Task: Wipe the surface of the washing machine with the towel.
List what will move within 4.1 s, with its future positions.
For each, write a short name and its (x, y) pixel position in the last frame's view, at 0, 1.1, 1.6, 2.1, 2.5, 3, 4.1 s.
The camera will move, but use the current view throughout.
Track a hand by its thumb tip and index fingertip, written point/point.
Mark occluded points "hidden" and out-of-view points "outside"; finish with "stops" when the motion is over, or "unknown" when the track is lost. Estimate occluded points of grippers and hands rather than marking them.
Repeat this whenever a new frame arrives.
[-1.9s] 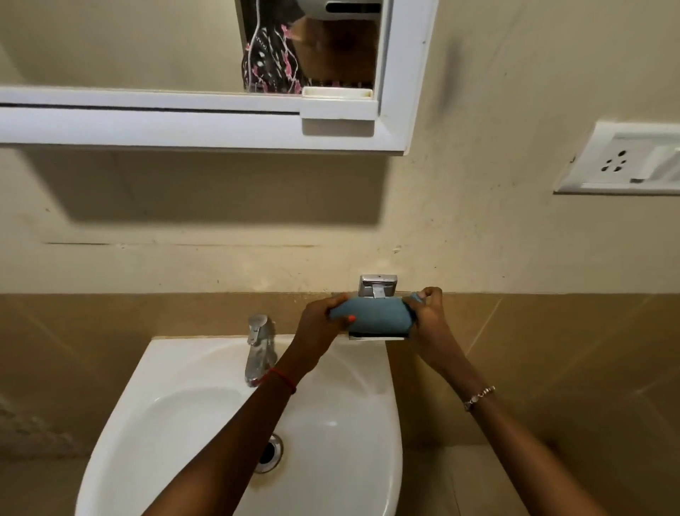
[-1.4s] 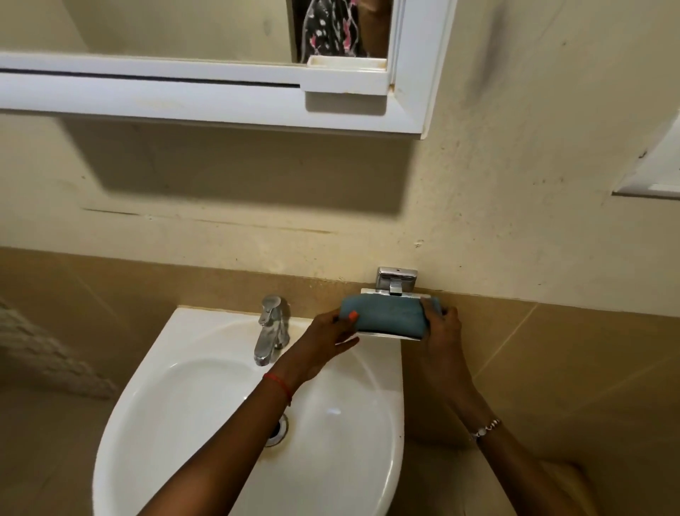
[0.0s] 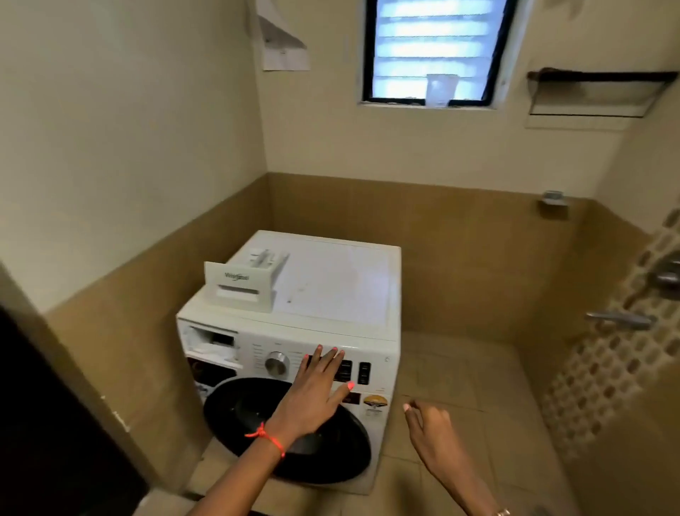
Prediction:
white detergent drawer: (246, 279) (246, 279) (249, 274) (210, 281) (158, 331) (156, 394) (170, 408)
left hand: (351, 378)/(341, 343) (229, 271)/(234, 284) (241, 267)/(242, 276) (195, 273)/(197, 279) (126, 328)/(133, 335) (106, 407)/(119, 414) (120, 424)/(128, 423)
right hand: (405, 406)/(404, 423) (268, 302)/(270, 298) (279, 304)/(281, 302) (271, 303)/(273, 300) (246, 301)/(252, 285) (243, 307)/(249, 290) (243, 307)/(248, 290)

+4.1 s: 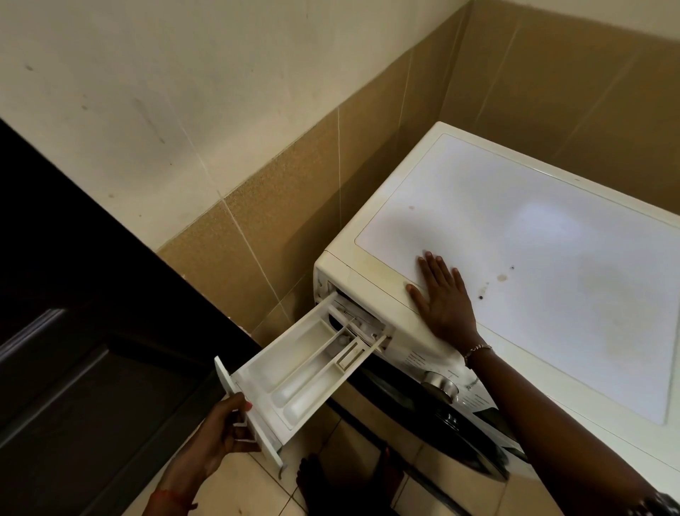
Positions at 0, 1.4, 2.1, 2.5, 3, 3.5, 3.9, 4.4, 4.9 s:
white detergent drawer: (297, 376) (307, 362) (308, 359) (332, 338) (350, 315) (355, 310) (342, 325) (324, 346) (335, 331)
left hand: (247, 408)/(255, 402) (270, 401)/(275, 393) (267, 396)/(276, 383) (323, 352)/(321, 340) (346, 317)/(344, 306) (353, 307)/(348, 292) (335, 332)/(333, 320) (304, 378)/(303, 358) (328, 341)/(328, 327)

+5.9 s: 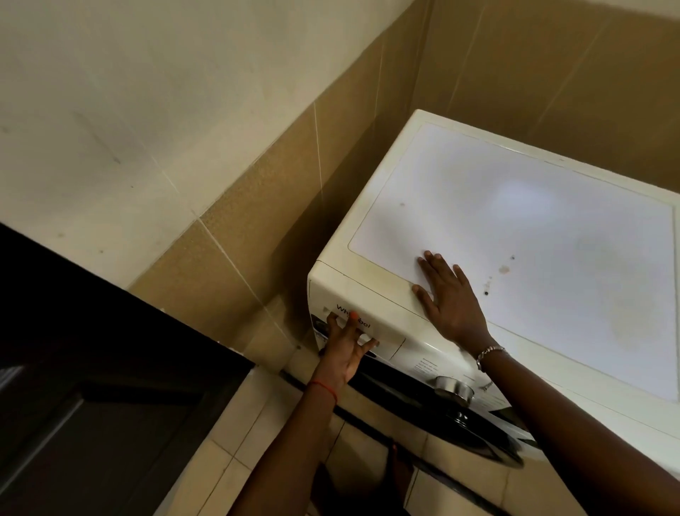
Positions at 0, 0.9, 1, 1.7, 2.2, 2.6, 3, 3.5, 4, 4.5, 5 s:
white detergent drawer: (356, 320) (334, 356) (332, 359) (340, 348) (355, 322) (356, 322) (355, 328) stops
left hand: (355, 314)/(346, 305) (318, 383)/(313, 361) (315, 389)/(311, 367) (327, 372)/(321, 354) (352, 319)/(344, 308) (354, 315)/(344, 302) (345, 311)/(318, 302) (399, 256)/(388, 219) (467, 285)/(458, 226) (635, 383)/(641, 305) outside
right hand: (417, 285)/(422, 257) (416, 285)/(422, 257) (418, 286)/(421, 258) (416, 286)/(421, 258) (418, 285)/(422, 256) (418, 285)/(422, 255) (417, 286)/(420, 255) (443, 280)/(450, 255) (501, 322)/(539, 279) outside outside

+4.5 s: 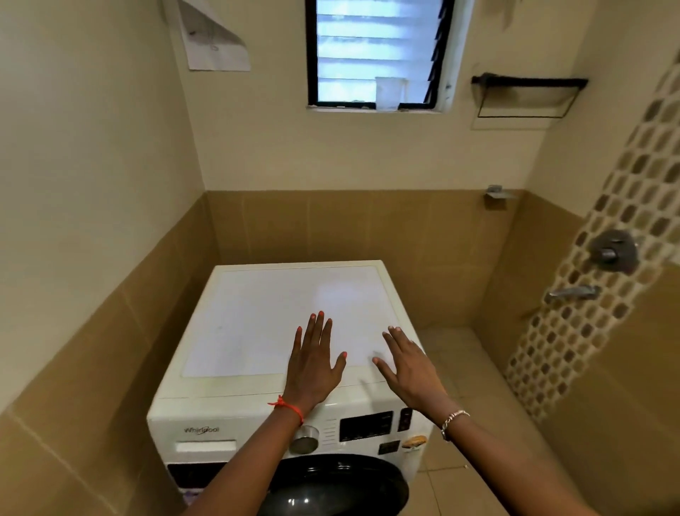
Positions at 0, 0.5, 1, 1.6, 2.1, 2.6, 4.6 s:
left hand: (347, 348)/(329, 312) (471, 356)/(452, 320) (540, 317)/(526, 287) (509, 250)/(501, 230) (497, 223)/(490, 208) (520, 159)/(514, 145) (499, 64)/(499, 69)
right hand: (375, 355)/(385, 325) (523, 368)/(530, 339) (588, 330)/(595, 306) (561, 256)/(567, 244) (536, 224)/(539, 215) (541, 165)/(541, 154) (516, 67)/(517, 69)

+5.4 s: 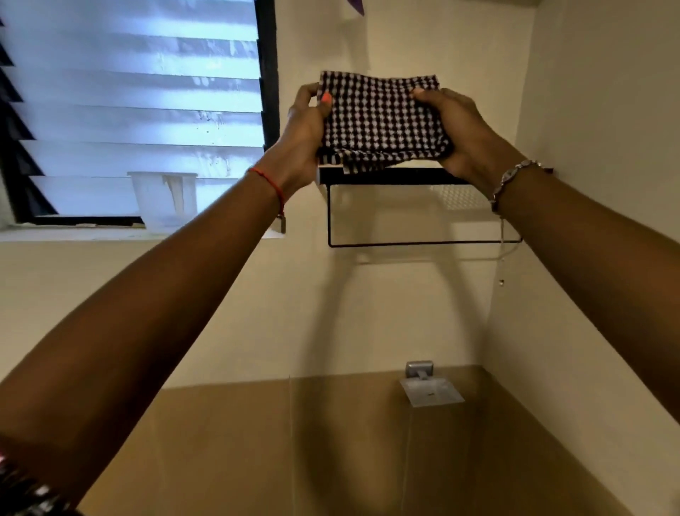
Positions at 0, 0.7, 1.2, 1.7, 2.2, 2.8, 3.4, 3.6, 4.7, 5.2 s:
checkered towel: (380, 121) outside hidden hidden hidden hidden hidden hidden hidden outside
left hand: (322, 97)/(332, 89) outside unknown
right hand: (410, 95)/(407, 98) outside unknown

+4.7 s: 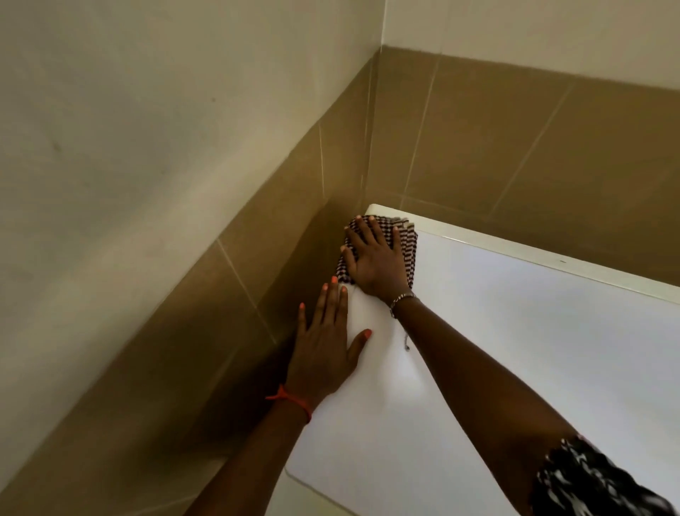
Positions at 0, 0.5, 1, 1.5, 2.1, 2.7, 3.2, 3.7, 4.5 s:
checkered towel: (379, 250) (424, 228) (558, 271) (411, 264) (639, 395) (394, 381) outside (435, 497) outside
left hand: (369, 327)/(341, 282) (363, 327)/(342, 284) (364, 331)/(342, 285) (372, 333)/(345, 282) (381, 355)/(364, 305) (363, 361)/(348, 320) (371, 409)/(349, 353) (369, 430)/(347, 375) (387, 437)/(380, 394)
right hand: (345, 246)/(348, 225) (399, 213)/(409, 201) (529, 250)/(548, 242) (378, 260)/(390, 232) (588, 366)/(623, 347) (348, 377)/(367, 334) (520, 496)/(564, 459) (382, 490)/(404, 431) outside/(545, 471)

